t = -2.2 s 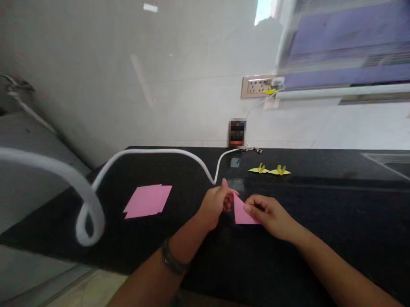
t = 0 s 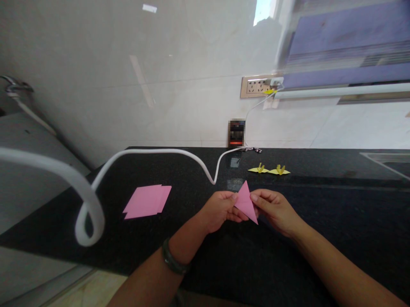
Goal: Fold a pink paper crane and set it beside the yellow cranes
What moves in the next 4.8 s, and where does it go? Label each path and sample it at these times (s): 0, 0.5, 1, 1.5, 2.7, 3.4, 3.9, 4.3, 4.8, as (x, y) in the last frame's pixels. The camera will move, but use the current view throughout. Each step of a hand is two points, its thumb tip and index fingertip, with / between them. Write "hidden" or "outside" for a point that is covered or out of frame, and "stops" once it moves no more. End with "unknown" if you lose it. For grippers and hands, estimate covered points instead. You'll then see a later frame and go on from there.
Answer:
folded pink paper: (246, 202) (244, 202) (245, 205) (246, 208) (250, 213) (246, 212) (247, 201) (239, 198) (236, 202)
left hand: (240, 194)/(246, 202) (238, 192)/(247, 202) (239, 193)/(248, 206) (241, 195)/(247, 209) (244, 199)/(245, 211) (242, 198)/(242, 212) (247, 205)/(246, 208) (242, 197)/(242, 196) (238, 193)/(243, 199)
right hand: (253, 198)/(247, 201) (250, 200)/(248, 203) (249, 201)/(245, 200) (249, 201)/(246, 204) (249, 198)/(246, 198) (250, 196)/(245, 198) (258, 190)/(254, 188) (253, 198)/(246, 195) (250, 206)/(238, 200)

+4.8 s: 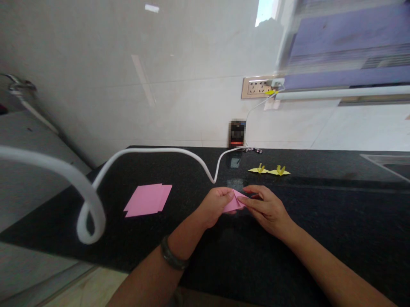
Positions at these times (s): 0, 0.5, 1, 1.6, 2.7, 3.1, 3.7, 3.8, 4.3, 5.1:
folded pink paper: (236, 201) (234, 202) (234, 199) (235, 201) (233, 192) (239, 196) (240, 197) (240, 197) (241, 197) (252, 204)
left hand: (238, 193)/(243, 199) (237, 192)/(242, 198) (234, 190)/(238, 193) (239, 195)/(239, 195) (229, 185)/(228, 189) (236, 189)/(236, 197) (235, 188)/(238, 195) (235, 189)/(240, 195) (234, 189)/(237, 196) (242, 195)/(246, 210)
right hand: (250, 206)/(238, 200) (248, 207)/(236, 200) (246, 210)/(234, 198) (245, 200)/(245, 207) (245, 202)/(243, 200) (241, 205)/(239, 203) (242, 203)/(240, 205) (242, 203)/(241, 205) (242, 203)/(240, 202) (249, 207)/(245, 201)

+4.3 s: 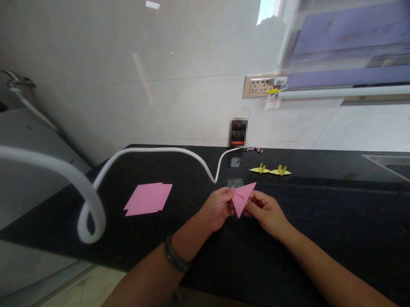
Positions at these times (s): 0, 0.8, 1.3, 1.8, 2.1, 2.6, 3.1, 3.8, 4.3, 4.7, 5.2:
folded pink paper: (242, 197) (253, 203) (252, 205) (245, 197) (252, 202) (248, 195) (249, 197) (249, 199) (248, 201) stops
left hand: (235, 188)/(238, 196) (243, 195)/(247, 209) (244, 196)/(248, 211) (238, 190)/(240, 199) (250, 209)/(248, 214) (250, 204)/(248, 210) (249, 205)/(247, 210) (250, 204)/(245, 214) (247, 201)/(242, 212) (244, 198)/(239, 209) (236, 189)/(244, 203)
right hand: (243, 202)/(241, 202) (249, 206)/(245, 201) (249, 207)/(246, 199) (249, 200)/(249, 199) (253, 195)/(252, 196) (250, 198)/(248, 201) (255, 192)/(251, 200) (254, 193)/(251, 203) (254, 194)/(253, 205) (253, 196)/(252, 206) (251, 196)/(250, 205)

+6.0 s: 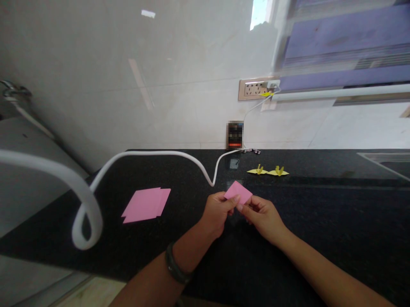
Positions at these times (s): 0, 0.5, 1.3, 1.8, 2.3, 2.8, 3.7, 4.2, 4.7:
folded pink paper: (238, 193) (238, 192) (246, 193) (245, 193) (243, 198) (251, 208) (245, 205) stops
left hand: (239, 197)/(237, 206) (239, 197)/(236, 206) (247, 206)/(247, 210) (247, 205)/(247, 210) (246, 205)/(246, 208) (252, 216)/(250, 220) (248, 206)/(249, 211) (248, 206)/(248, 209) (249, 206)/(250, 207)
right hand: (239, 207)/(243, 212) (243, 201)/(244, 207) (246, 200)/(245, 203) (255, 193)/(253, 207) (249, 198)/(247, 198) (254, 194)/(251, 207) (249, 199)/(248, 191) (252, 200)/(249, 198) (251, 197)/(250, 197)

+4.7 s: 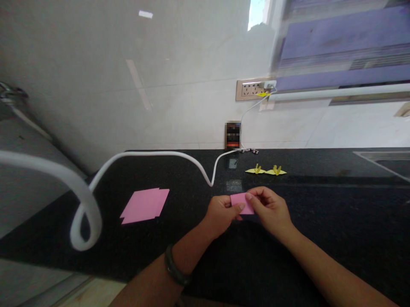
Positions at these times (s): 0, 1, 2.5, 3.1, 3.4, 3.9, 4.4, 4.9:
folded pink paper: (242, 204) (246, 204) (238, 196) (239, 197) (240, 199) (241, 203) stops
left hand: (247, 205)/(248, 206) (250, 210)/(250, 217) (234, 194)/(238, 194) (235, 195)/(239, 195) (238, 197)/(242, 196) (235, 195)/(241, 192) (235, 195)/(241, 195) (235, 194)/(240, 202)

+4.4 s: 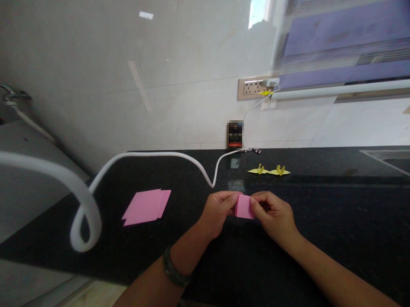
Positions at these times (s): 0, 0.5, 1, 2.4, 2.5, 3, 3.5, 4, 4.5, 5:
left hand: (238, 196)/(245, 196) (238, 195)/(243, 203) (240, 200)/(243, 205) (243, 203)/(247, 209) (244, 202)/(248, 207) (246, 205)/(246, 206) (234, 193)/(233, 198) (239, 196)/(242, 200) stops
right hand: (253, 202)/(251, 203) (253, 205)/(249, 205) (253, 203)/(251, 204) (252, 201)/(251, 203) (252, 200)/(251, 203) (252, 200)/(252, 202) (247, 204)/(247, 203) (250, 204)/(244, 199) (250, 212)/(240, 204) (250, 211)/(240, 202)

